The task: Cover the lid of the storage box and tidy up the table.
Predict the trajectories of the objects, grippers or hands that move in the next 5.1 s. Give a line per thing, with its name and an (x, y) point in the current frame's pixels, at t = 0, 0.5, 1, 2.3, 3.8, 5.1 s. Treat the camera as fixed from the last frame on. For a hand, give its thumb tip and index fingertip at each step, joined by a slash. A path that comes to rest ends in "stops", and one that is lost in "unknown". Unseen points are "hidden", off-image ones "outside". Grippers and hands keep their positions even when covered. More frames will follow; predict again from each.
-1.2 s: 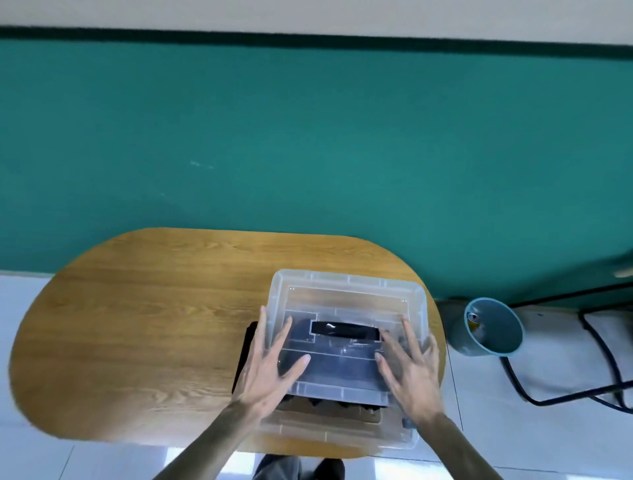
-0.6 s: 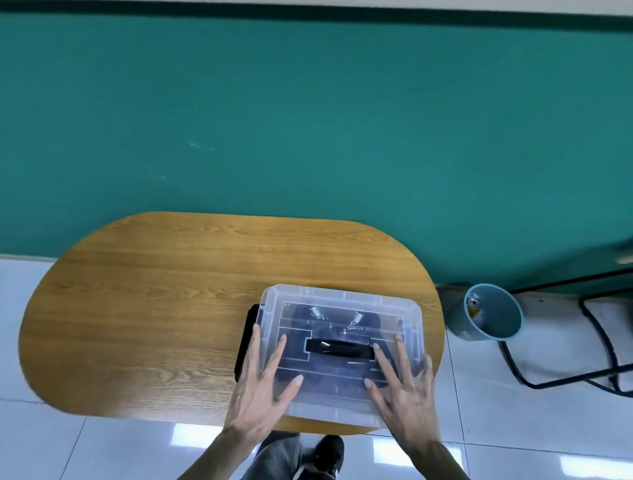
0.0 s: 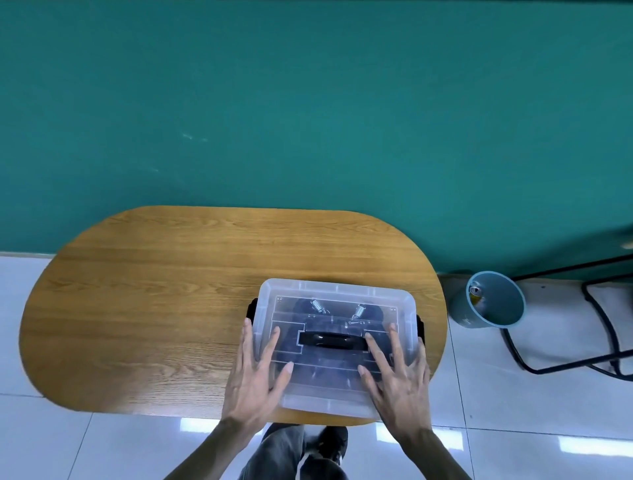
left hand: (289, 364)/(273, 326) (298, 339)/(287, 303) (300, 340)/(290, 303) (290, 339)/(272, 299) (295, 340)/(285, 310) (298, 313)/(285, 289)
right hand: (363, 370)/(371, 339) (369, 349)/(382, 317) (371, 347)/(388, 315) (384, 350)/(401, 312) (374, 344)/(382, 314) (387, 318)/(390, 286)

